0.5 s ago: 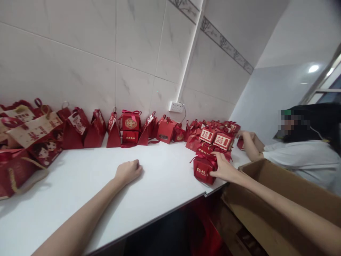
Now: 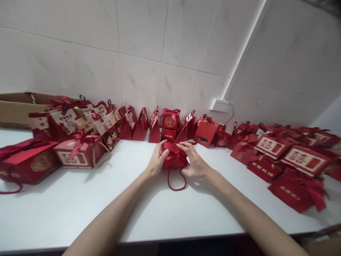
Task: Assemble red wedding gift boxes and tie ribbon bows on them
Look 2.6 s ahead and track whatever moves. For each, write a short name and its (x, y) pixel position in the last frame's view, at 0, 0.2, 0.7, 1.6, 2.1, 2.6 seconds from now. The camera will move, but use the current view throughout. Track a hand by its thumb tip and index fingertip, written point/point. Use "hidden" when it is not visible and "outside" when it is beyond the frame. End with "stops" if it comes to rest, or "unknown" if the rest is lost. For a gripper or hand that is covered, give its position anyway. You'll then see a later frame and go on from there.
red gift box with cord handle: (175, 156) (176, 157) (182, 156) (184, 154) (186, 153) (188, 152)
left hand: (168, 149)/(167, 141) (171, 152)/(169, 144) (170, 152)/(169, 154) (187, 170)/(190, 172) (187, 173)/(191, 172) (158, 145)/(158, 147)
right hand: (185, 167)/(178, 145) (182, 169)/(185, 143) (185, 169)/(193, 144) (184, 166)/(202, 147) (185, 166)/(205, 147) (200, 148)/(192, 147)

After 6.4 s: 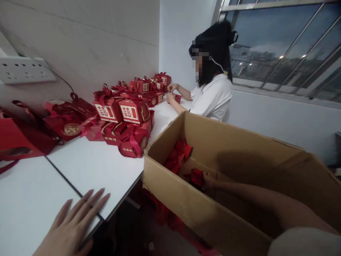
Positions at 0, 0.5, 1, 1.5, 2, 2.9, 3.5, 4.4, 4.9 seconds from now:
red double-happiness gift box with ribbon: (108, 109) (108, 109) (108, 109) (107, 117) (57, 149) hidden hidden hidden hidden
left hand: (86, 234)/(107, 196) (80, 242)/(108, 197) outside/(108, 202) outside/(80, 235) outside unknown

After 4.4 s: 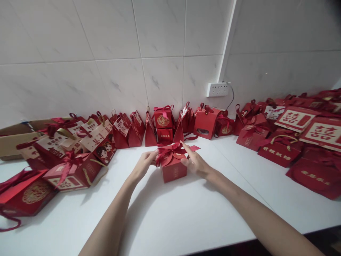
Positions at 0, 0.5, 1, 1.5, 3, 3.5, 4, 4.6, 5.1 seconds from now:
red double-happiness gift box with ribbon: (173, 165) (174, 168) (173, 167) (172, 167) (177, 171) (175, 152) (176, 182) (177, 187) (179, 180)
left hand: (162, 151)/(157, 164) (160, 153)/(156, 162) (158, 138)/(162, 141) (169, 136)/(165, 132) (142, 146)/(134, 155) (97, 103)/(98, 121) (169, 137)/(164, 144) (174, 170)/(172, 171) (176, 163)/(174, 164)
right hand: (179, 160)/(178, 143) (186, 148)/(185, 145) (184, 141)/(181, 141) (172, 133)/(173, 138) (197, 144)/(206, 147) (224, 101)/(235, 111) (183, 135)/(183, 141) (185, 167)/(189, 168) (187, 157)/(192, 159)

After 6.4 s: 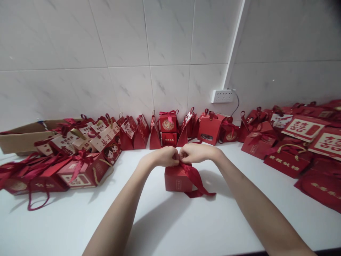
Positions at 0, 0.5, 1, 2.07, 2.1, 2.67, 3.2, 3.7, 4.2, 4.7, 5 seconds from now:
red double-happiness gift box with ribbon: (180, 178) (181, 176) (179, 178) (171, 176) (170, 176) (170, 175) (168, 174) (168, 175) (168, 175) (187, 196) (189, 199)
left hand: (176, 163)/(174, 165) (177, 155)/(175, 157) (177, 157)/(176, 155) (169, 157)/(166, 156) (169, 155)/(166, 155) (159, 120)/(158, 127) (150, 112)/(149, 115) (155, 118)/(156, 119) (159, 117)/(161, 122) (166, 120)/(170, 132) (163, 128)/(169, 141)
right hand: (187, 162)/(187, 165) (186, 159)/(185, 161) (184, 161)/(186, 160) (180, 161)/(177, 163) (179, 161)/(177, 162) (172, 167)/(171, 165) (174, 155)/(176, 153) (182, 126)/(180, 128) (184, 122)/(182, 125) (194, 115)/(190, 118) (203, 111)/(197, 116)

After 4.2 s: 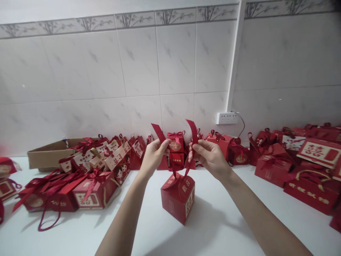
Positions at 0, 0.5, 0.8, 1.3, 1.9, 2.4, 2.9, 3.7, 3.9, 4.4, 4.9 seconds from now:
red double-happiness gift box with ribbon: (178, 198) (199, 221) (200, 223) (193, 219) (196, 219) (195, 219) (194, 221) (195, 222) (196, 222) (198, 228) (199, 227)
left hand: (170, 140)/(171, 144) (177, 145)/(180, 154) (176, 153)/(180, 164) (186, 144)/(188, 155) (192, 151)/(196, 164) (193, 150)/(193, 172) (185, 143)/(184, 155) (187, 151)/(196, 158) (186, 151)/(194, 157) (186, 146)/(193, 150) (149, 188)/(148, 193)
right hand: (192, 146)/(191, 148) (201, 141)/(198, 143) (209, 138)/(203, 141) (193, 148)/(191, 151) (193, 155)/(195, 162) (189, 156)/(196, 162) (199, 163)/(194, 167) (196, 156)/(194, 148) (193, 159)/(190, 149) (201, 142)/(200, 138) (239, 162)/(245, 157)

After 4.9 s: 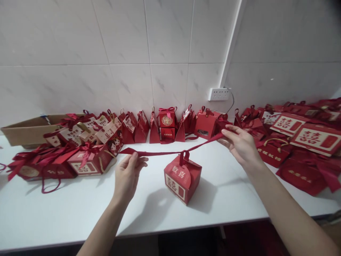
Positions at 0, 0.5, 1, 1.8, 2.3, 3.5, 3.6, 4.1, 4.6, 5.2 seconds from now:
red double-happiness gift box with ribbon: (183, 178) (181, 182) (182, 182) (181, 183) (182, 191) (183, 195) stops
left hand: (140, 153)/(139, 159) (122, 172)/(122, 174) (130, 186)/(129, 184) (168, 172)/(158, 180) (168, 180)/(156, 187) (168, 175)/(170, 173) (170, 174)/(170, 173) (169, 167)/(173, 171) (176, 159)/(182, 162) (185, 153)/(185, 154)
right hand: (221, 130)/(227, 126) (235, 147)/(242, 144) (237, 174)/(239, 166) (197, 169)/(203, 177) (200, 180)/(208, 185) (180, 166)/(177, 163) (180, 166)/(179, 161) (180, 164)/(180, 160) (179, 166)/(176, 163) (176, 171)/(187, 168)

